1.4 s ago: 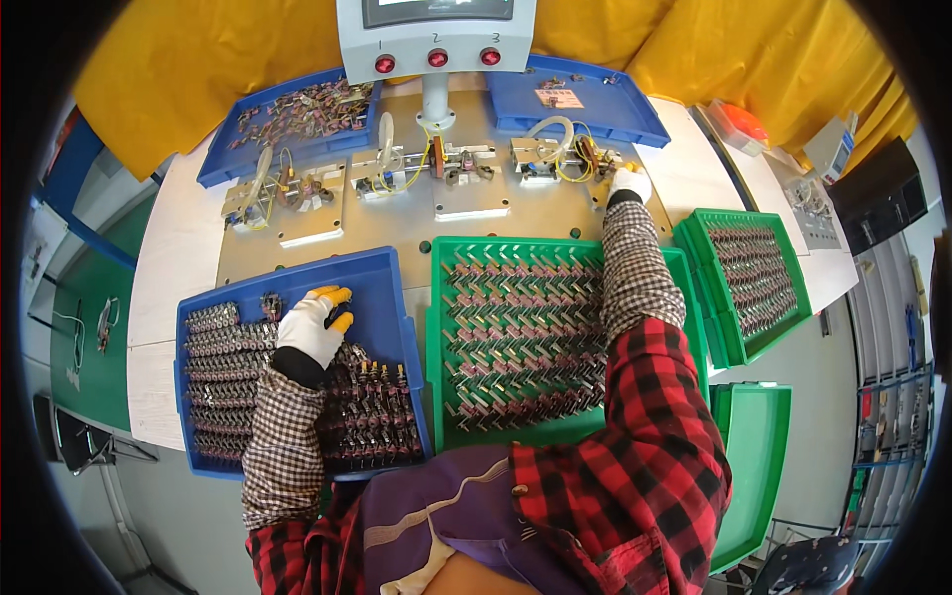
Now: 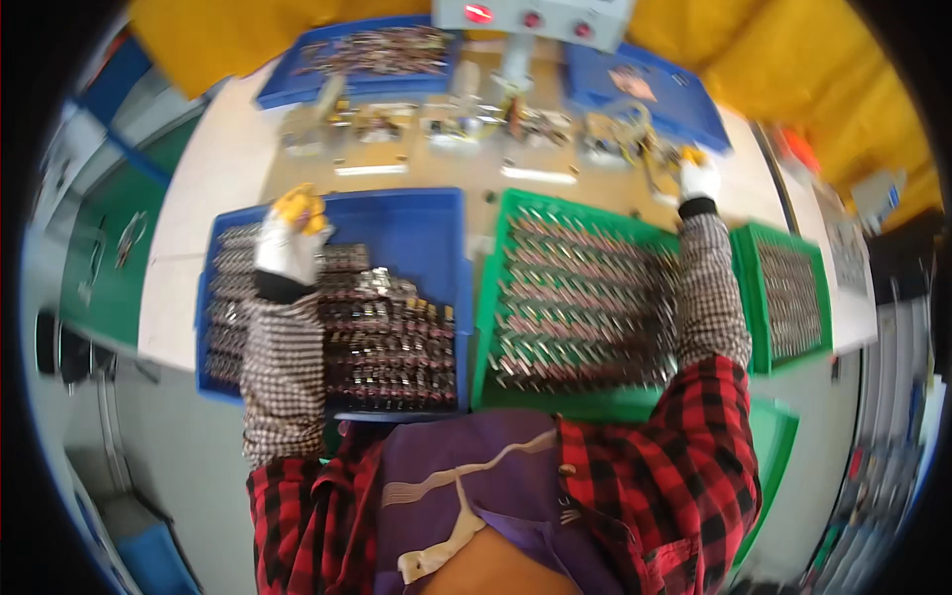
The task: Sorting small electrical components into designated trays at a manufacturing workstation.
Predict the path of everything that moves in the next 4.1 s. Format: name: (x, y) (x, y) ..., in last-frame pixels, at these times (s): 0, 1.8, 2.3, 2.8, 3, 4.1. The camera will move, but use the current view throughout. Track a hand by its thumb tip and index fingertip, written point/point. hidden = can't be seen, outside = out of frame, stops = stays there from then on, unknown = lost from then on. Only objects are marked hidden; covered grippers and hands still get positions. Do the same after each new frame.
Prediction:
small pink and metal component: (309, 220) (436, 230) (677, 156) (664, 152) stops
small pink and metal component: hidden hidden (308, 226) (296, 225) (313, 223) (281, 217)
left hand: (295, 201)/(302, 188) (403, 250)/(402, 226) (308, 237)/(303, 224) (293, 223)/(289, 211) (300, 213)/(299, 201) (286, 197)/(291, 189)
right hand: (650, 152)/(648, 145) (471, 240)/(464, 228) (665, 150)/(663, 139) (671, 161)/(668, 155) (674, 158)/(673, 159) (384, 172)/(406, 173)

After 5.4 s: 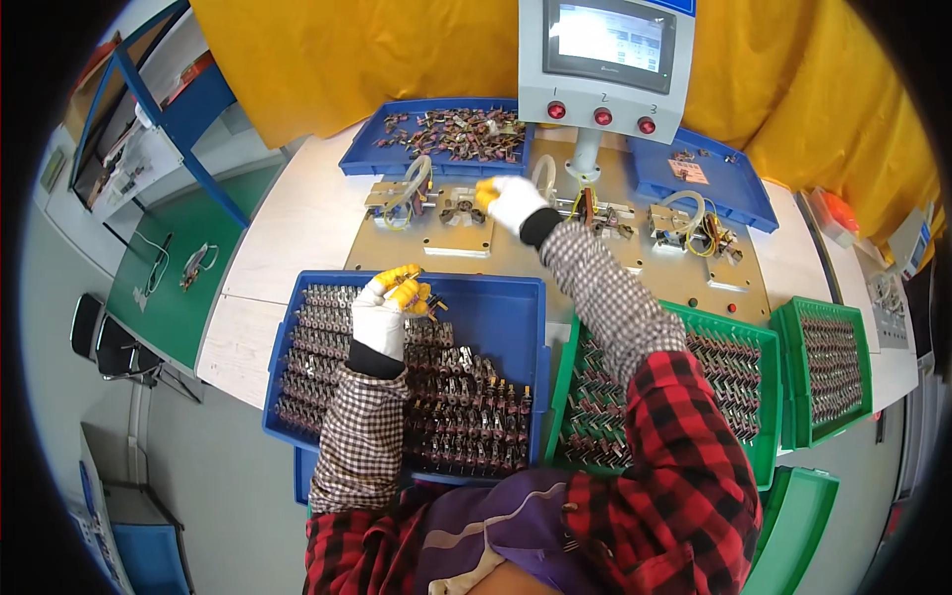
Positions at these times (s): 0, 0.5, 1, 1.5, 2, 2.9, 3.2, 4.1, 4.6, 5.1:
small pink and metal component: (412, 290) (392, 259) (455, 198) (459, 202) stops
small pink and metal component: (436, 306) (436, 306) (436, 306) (436, 306) (436, 306) (447, 284) (454, 306) stops
left hand: (413, 286)/(410, 271) (388, 243)/(390, 231) (452, 198)/(449, 192) (461, 201)/(452, 195) (438, 238)/(421, 245) (452, 289)/(441, 288) (437, 293)/(448, 283) (453, 303)/(454, 294) stops
right hand: (480, 203)/(481, 193) (469, 270)/(471, 257) (473, 267)/(475, 259) unknown

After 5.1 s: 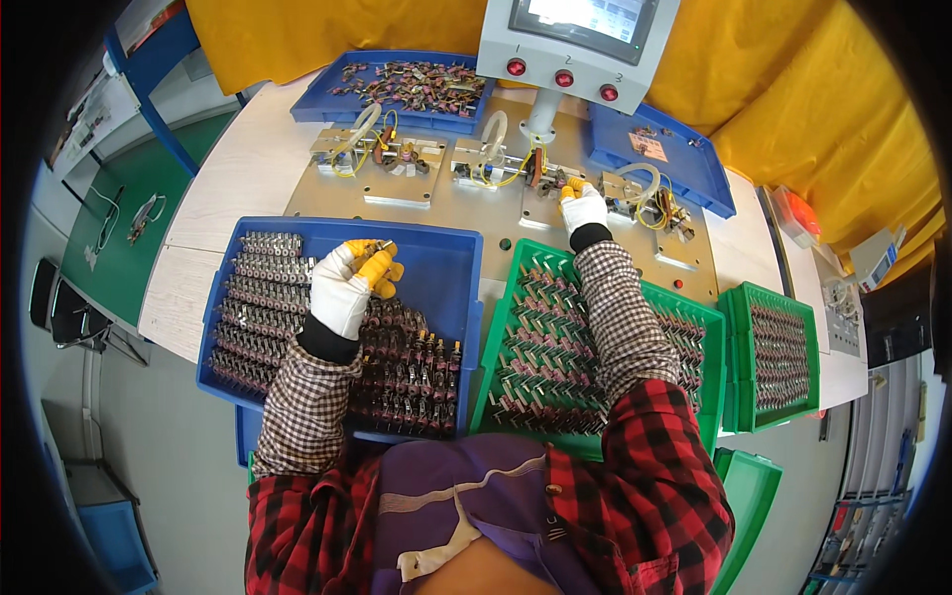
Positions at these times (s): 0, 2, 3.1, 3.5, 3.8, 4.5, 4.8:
small pink and metal component: (376, 254) (378, 254) (365, 250) (375, 258) (386, 270) (478, 337) (660, 267)
small pink and metal component: (562, 180) (560, 182) (698, 381) (677, 411) (676, 400) hidden hidden
left hand: (390, 256)/(390, 249) (390, 258)/(391, 249) (365, 254)/(372, 241) (375, 261)/(381, 248) (389, 271)/(398, 258) (442, 332)/(454, 329) (421, 341)/(409, 307)
right hand: (569, 196)/(571, 187) (557, 192)/(561, 182) (699, 394)/(697, 386) (672, 426)/(676, 413) (679, 400)/(688, 384) (504, 356)/(503, 331) (661, 268)/(660, 252)

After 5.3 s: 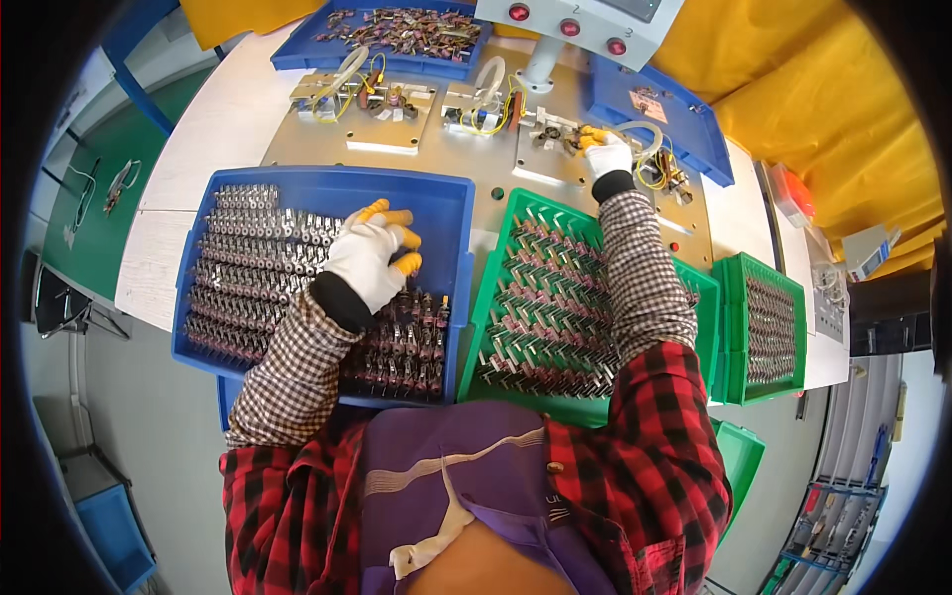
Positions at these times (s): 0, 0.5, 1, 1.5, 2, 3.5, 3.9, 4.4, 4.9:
small pink and metal component: (675, 181) (675, 181) (675, 181) (675, 181) (675, 181) (675, 181) (672, 181) (668, 181) (693, 220)
small pink and metal component: (393, 101) (393, 101) (393, 101) (393, 101) (393, 101) (399, 94) (637, 104) hidden hidden
small pink and metal component: (577, 140) (553, 132) stops
small pink and metal component: hidden (361, 205) (366, 211) (367, 218) (370, 217) (380, 224) (383, 226) (381, 221) (374, 220)
left hand: (407, 260)/(404, 246) (351, 187)/(359, 173) (363, 196)/(367, 184) (364, 201)/(367, 188) (368, 199)/(372, 189) (388, 218)/(387, 201) (384, 214)/(385, 202) (374, 208)/(377, 197) (359, 207)/(366, 193)
right hand: (592, 142)/(592, 135) (565, 132)/(565, 131) (512, 158)/(525, 164) (641, 142)/(640, 140) (651, 160)/(647, 153) (405, 100)/(410, 99) (626, 118)/(626, 112) (663, 187)/(667, 188) (703, 228)/(703, 224)

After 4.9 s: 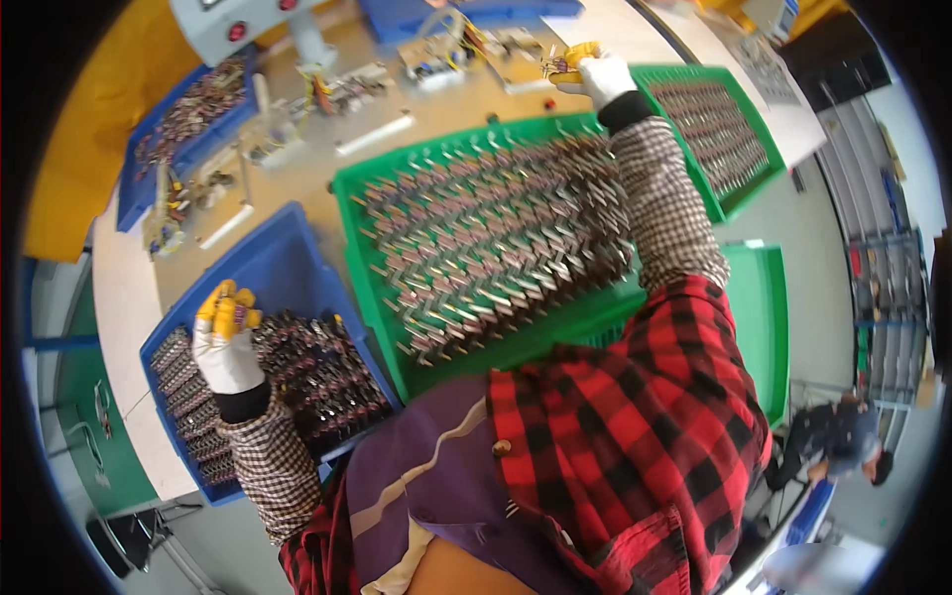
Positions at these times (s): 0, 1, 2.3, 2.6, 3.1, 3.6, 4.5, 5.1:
small pink and metal component: (238, 311) (208, 302) (207, 186) stops
small pink and metal component: hidden hidden hidden hidden hidden (172, 304) (380, 267) (522, 50)
left hand: (228, 304)/(226, 288) (187, 305)/(191, 281) (207, 192)/(199, 204) (208, 251)/(201, 266) (187, 323)/(179, 330) (192, 307)/(189, 299) (369, 268)/(379, 244) (261, 312)/(242, 293)
right hand: (575, 68)/(574, 64) (683, 232)/(691, 216) (696, 219)/(689, 210) (705, 210)/(693, 199) (670, 213)/(661, 202) (675, 212)/(674, 200) (405, 277)/(389, 258) (519, 49)/(518, 42)

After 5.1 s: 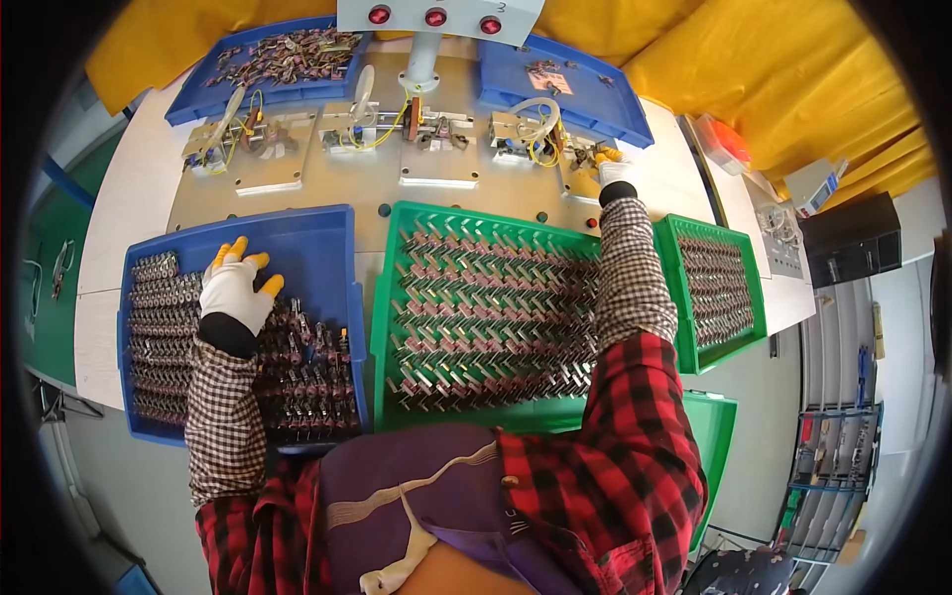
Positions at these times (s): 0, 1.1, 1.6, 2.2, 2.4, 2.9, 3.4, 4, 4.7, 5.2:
small pink and metal component: hidden (262, 261) (235, 257) (251, 269) (256, 267) (252, 266) (282, 281) (442, 131) (428, 134) (428, 134)
small pink and metal component: hidden hidden hidden hidden hidden hidden hidden hidden (306, 291) (272, 266)
left hand: (266, 284)/(257, 257) (268, 266)/(266, 253) (244, 244)/(244, 230) (260, 258)/(261, 243) (261, 257)/(262, 242) (269, 258)/(265, 230) (288, 256)/(300, 239) (315, 327)/(312, 308) (303, 289)/(306, 276) (262, 252)/(269, 233)
right hand: (587, 155)/(589, 148) (546, 205)/(557, 204) (458, 192)/(474, 189) (436, 135)/(442, 132) (441, 132)/(446, 129) (457, 125)/(459, 98) (319, 273)/(315, 254) (444, 132)/(445, 126) (418, 143)/(437, 149) (309, 198)/(324, 185)

